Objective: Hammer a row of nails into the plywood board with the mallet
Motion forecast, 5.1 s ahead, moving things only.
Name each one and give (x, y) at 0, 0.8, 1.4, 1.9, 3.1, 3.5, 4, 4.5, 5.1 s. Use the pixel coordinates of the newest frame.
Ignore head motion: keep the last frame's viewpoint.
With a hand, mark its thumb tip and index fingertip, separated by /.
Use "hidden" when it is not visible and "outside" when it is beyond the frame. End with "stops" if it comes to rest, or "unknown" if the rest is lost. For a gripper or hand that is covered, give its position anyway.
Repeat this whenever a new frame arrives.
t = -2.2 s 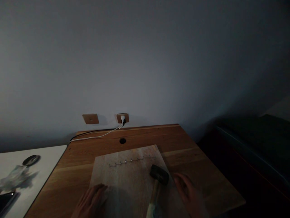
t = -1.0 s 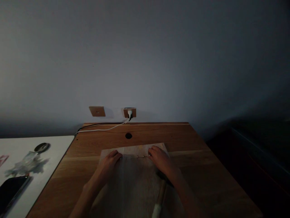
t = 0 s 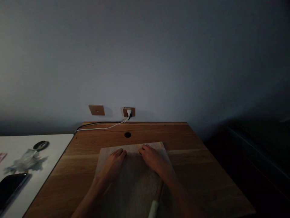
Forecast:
plywood board: (133, 182) (133, 182) (133, 182) (133, 182) (133, 182) (133, 182) (133, 182) (136, 185) (95, 182)
left hand: (124, 156)/(126, 158) (121, 158)/(125, 159) (126, 158)/(131, 157) (127, 154)/(130, 156) (128, 166)/(132, 165) (121, 182)/(129, 171) (119, 198)/(122, 182) (89, 216)/(91, 202) (53, 200)/(52, 188)
right hand: (142, 154)/(140, 156) (138, 154)/(135, 155) (142, 153)/(137, 155) (141, 153)/(137, 157) (138, 162)/(136, 160) (140, 174)/(133, 166) (176, 173)/(175, 168) (176, 187)/(175, 178) (135, 186)/(139, 173)

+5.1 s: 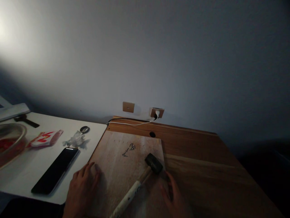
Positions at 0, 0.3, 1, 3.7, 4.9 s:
black-headed mallet: (153, 164) (153, 164) (153, 164) (177, 154) hidden
plywood board: (127, 170) (120, 167) (159, 183) stops
left hand: (97, 174)/(94, 165) (90, 172)/(89, 164) (124, 188)/(126, 179) (149, 183)/(157, 180) (150, 182)/(157, 180)
right hand: (163, 184)/(164, 173) (157, 183)/(157, 173) (201, 195)/(200, 188) (193, 182)/(190, 192) unknown

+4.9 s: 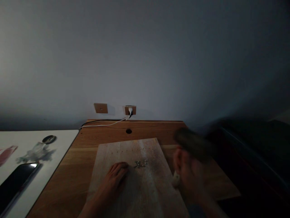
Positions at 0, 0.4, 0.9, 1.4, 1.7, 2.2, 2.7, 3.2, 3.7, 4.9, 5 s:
black-headed mallet: hidden (161, 132) (154, 150) (178, 132) (154, 137) (177, 130) (157, 136) (158, 136) (158, 136) (157, 131) (157, 130)
plywood board: (133, 176) (133, 176) (133, 176) (133, 176) (133, 176) (133, 176) (133, 176) (133, 176) (133, 176) (131, 168) (131, 166)
left hand: (123, 176)/(129, 171) (123, 176)/(129, 171) (132, 169)/(136, 165) (132, 166)/(134, 166) (129, 164)/(131, 166) (142, 148)/(144, 149) (145, 147)/(150, 147) (146, 147)/(151, 146) (146, 148)/(150, 146) (147, 142)/(150, 139) (147, 140)/(150, 137)

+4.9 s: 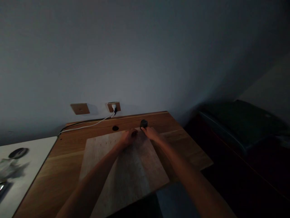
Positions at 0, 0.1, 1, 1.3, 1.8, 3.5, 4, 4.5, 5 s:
plywood board: (121, 164) (121, 162) (120, 156) stops
left hand: (135, 136)/(137, 133) (134, 135)/(137, 132) (134, 131)/(137, 126) (134, 131)/(137, 125) (134, 131)/(136, 124) (135, 132)/(137, 124) (124, 135)/(124, 134) (125, 135)/(128, 133) (129, 130)/(131, 129)

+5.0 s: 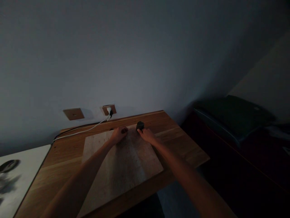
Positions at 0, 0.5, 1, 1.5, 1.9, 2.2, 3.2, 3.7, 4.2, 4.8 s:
black-headed mallet: (140, 126) (140, 126) (141, 127) (134, 127) (129, 127) (130, 126) (132, 134) (132, 134) (130, 128) (125, 128)
left hand: (126, 133)/(128, 131) (126, 133)/(128, 132) (127, 134)/(128, 131) (126, 134)/(128, 132) (126, 135)/(126, 131) (125, 135)/(126, 130) (116, 134)/(120, 132) (121, 136)/(123, 134) stops

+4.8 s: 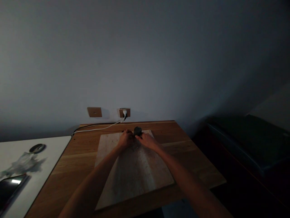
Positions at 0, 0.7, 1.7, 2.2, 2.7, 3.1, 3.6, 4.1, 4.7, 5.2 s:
black-headed mallet: (138, 131) (140, 135) (143, 142) (143, 142) (140, 134) (134, 131) (133, 132) (134, 138) stops
left hand: (132, 139)/(134, 137) (134, 147)/(133, 146) (127, 139)/(130, 137) (128, 139)/(130, 137) (128, 139)/(129, 137) (127, 140)/(129, 137) (124, 139)/(126, 134) (122, 139)/(125, 137) stops
right hand: (136, 137)/(139, 139) (138, 140)/(143, 142) (141, 147)/(144, 150) (141, 146)/(144, 150) (137, 140)/(141, 143) (132, 136)/(135, 139) (130, 137)/(135, 140) (131, 143)/(137, 145) (131, 144)/(135, 148) (131, 144)/(136, 148)

